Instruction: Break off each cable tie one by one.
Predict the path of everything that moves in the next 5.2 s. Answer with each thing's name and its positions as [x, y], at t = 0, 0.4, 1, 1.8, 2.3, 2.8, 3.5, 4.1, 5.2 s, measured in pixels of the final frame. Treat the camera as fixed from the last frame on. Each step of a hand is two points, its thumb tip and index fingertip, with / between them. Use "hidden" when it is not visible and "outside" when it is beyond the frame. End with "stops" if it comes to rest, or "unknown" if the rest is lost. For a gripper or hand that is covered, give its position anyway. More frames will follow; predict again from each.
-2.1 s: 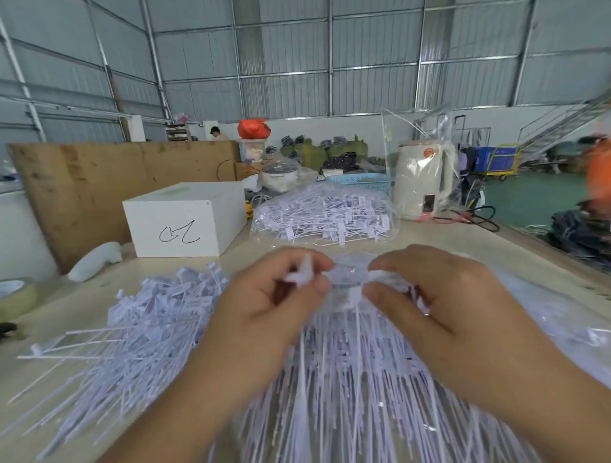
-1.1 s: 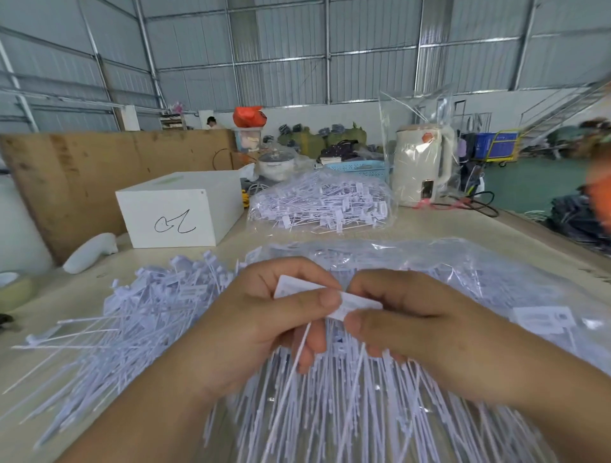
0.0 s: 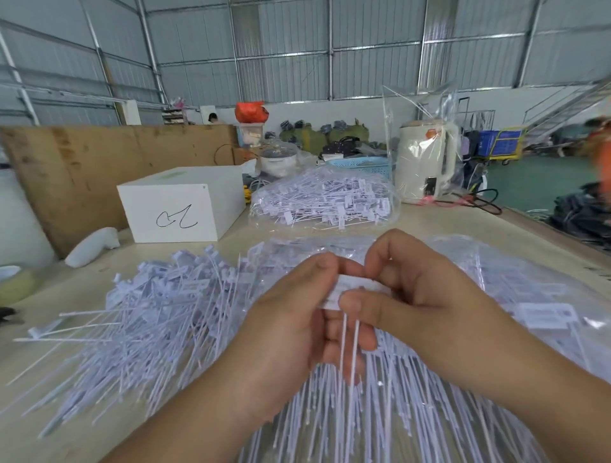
set of white flag cable ties: [348, 289] [344, 288] [269, 254] [345, 287] [314, 256] [330, 281] [333, 266] [323, 270] [340, 277]
left hand: [341, 263]/[382, 286] [343, 272]/[364, 279] [301, 247]/[314, 240] [333, 275]/[346, 272] [312, 251]/[322, 245] [366, 294]/[369, 279] [322, 250]/[328, 247] [332, 258]/[359, 243] [346, 277]/[357, 265]
right hand: [343, 302]/[367, 289] [358, 289]/[357, 319] [396, 210]/[404, 258] [348, 303]/[381, 315] [378, 232]/[388, 264] [329, 307]/[339, 239] [345, 274]/[353, 293] [343, 301]/[337, 259] [325, 306]/[313, 276]

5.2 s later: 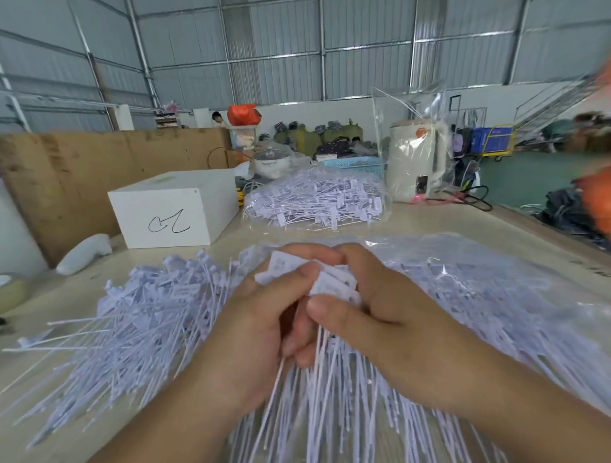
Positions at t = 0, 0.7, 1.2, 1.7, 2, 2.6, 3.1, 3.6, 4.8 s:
set of white flag cable ties: [323, 279] [310, 263] [304, 274] [318, 287] [309, 275] [286, 265] [290, 268] [272, 260] [281, 272]
left hand: [328, 278]/[339, 266] [315, 264]/[307, 255] [336, 294]/[338, 270] [319, 257]/[356, 265] [341, 274]/[362, 277] [329, 293]/[315, 283] [337, 297]/[338, 285] [330, 268]/[308, 290] [335, 294]/[330, 308]
right hand: [308, 308]/[298, 278] [344, 249]/[378, 296] [324, 281]/[302, 281] [329, 279]/[302, 269] [333, 274]/[313, 272] [313, 306]/[294, 315] [316, 299]/[312, 333] [314, 274]/[300, 320] [330, 294]/[320, 332]

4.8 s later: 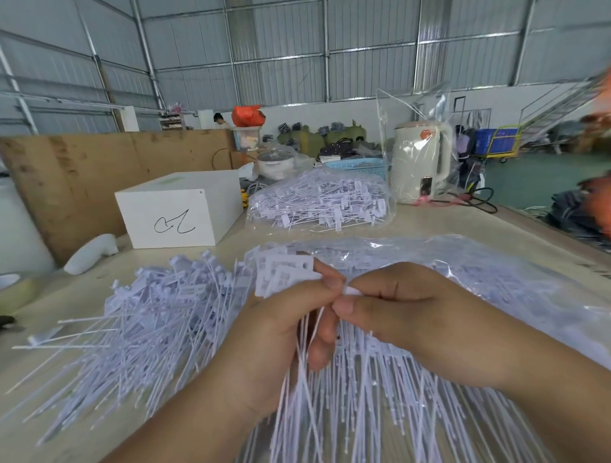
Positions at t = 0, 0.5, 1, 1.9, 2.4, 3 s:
set of white flag cable ties: [288, 273] [273, 264] [296, 277] [260, 263] [244, 255] [177, 232]
left hand: [341, 294]/[337, 309] [331, 264]/[330, 288] [333, 273]/[364, 305] [340, 283]/[319, 296] [317, 270]/[289, 299] [251, 246]/[233, 253]
right hand: [336, 295]/[326, 333] [367, 250]/[364, 252] [323, 296]/[310, 268] [322, 275]/[312, 315] [312, 285]/[333, 311] [331, 296]/[380, 322]

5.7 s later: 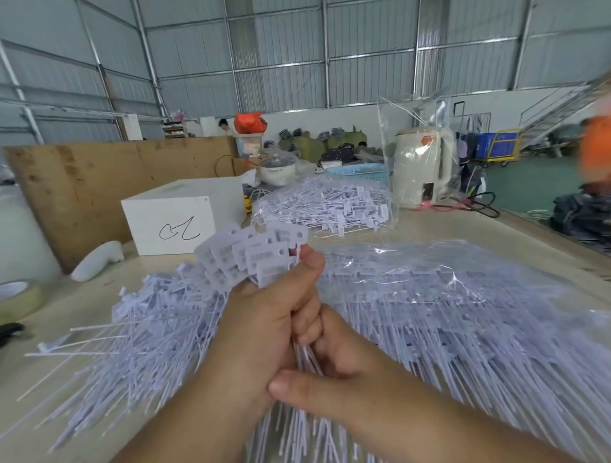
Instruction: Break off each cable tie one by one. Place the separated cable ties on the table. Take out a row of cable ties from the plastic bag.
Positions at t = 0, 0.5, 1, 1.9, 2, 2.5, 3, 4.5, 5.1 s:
set of white flag cable ties: [260, 258] [321, 231] [259, 224] [219, 272] hidden hidden hidden hidden hidden
set of white flag cable ties: hidden hidden hidden hidden hidden [321, 301] [331, 310] [325, 291] [353, 309]
left hand: [327, 261]/[297, 297] [364, 298]/[325, 272] [304, 262]/[329, 287] [241, 292]/[242, 292] [245, 288]/[246, 286] [266, 298]/[289, 296] [289, 312]/[310, 308] [275, 256]/[298, 271] [348, 325]/[335, 323]

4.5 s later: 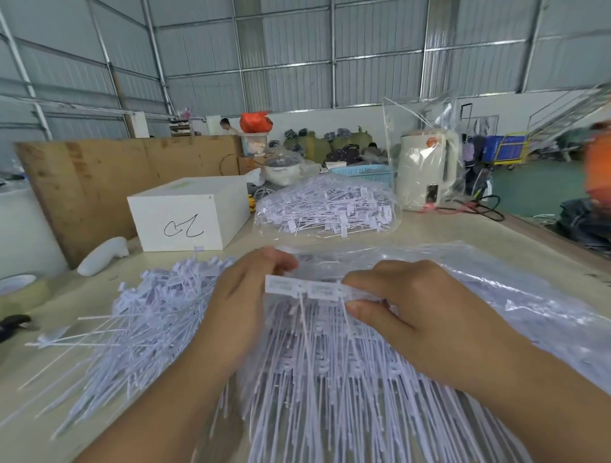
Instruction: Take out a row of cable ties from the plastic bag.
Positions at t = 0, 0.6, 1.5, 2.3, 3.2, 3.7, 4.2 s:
set of white flag cable ties: [325, 290] [352, 308] [336, 281] [332, 271] [327, 305] [330, 258] [344, 246]
left hand: [276, 254]/[298, 270] [347, 324]/[334, 321] [283, 266]/[266, 257] [235, 234]/[226, 232] [352, 323]/[369, 286] [302, 261]/[316, 242] [310, 259]/[323, 238]
right hand: [345, 304]/[351, 312] [343, 313]/[368, 307] [354, 288]/[405, 312] [359, 299]/[366, 283] [352, 335]/[329, 264] [341, 292]/[352, 245] [397, 272]/[383, 229]

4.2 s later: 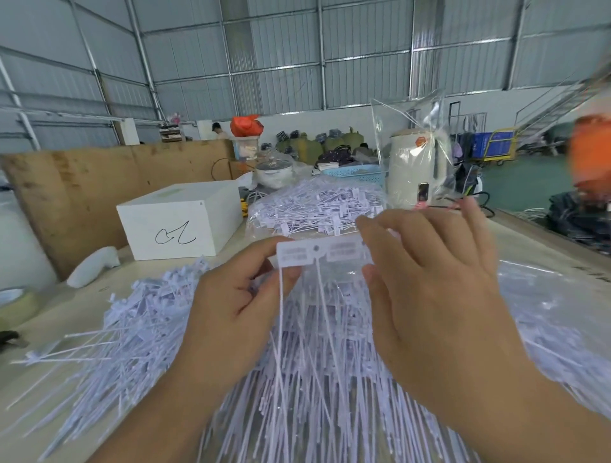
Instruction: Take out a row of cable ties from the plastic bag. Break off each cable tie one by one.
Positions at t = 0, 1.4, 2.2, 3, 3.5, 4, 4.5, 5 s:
set of white flag cable ties: [334, 250] [345, 299] [349, 278] [333, 310] [341, 292] [364, 258] [351, 318] [344, 295]
left hand: [300, 265]/[312, 242] [325, 289]/[328, 313] [325, 289]/[314, 280] [309, 286]/[339, 301] [317, 279]/[334, 286] [289, 266]/[303, 261] [334, 310]/[350, 313] [336, 290]/[343, 294]
right hand: [387, 274]/[372, 231] [329, 313]/[346, 332] [345, 284]/[372, 314] [337, 320]/[352, 336] [333, 303]/[332, 310] [356, 265]/[360, 276] [318, 332]/[333, 330] [327, 300]/[333, 328]

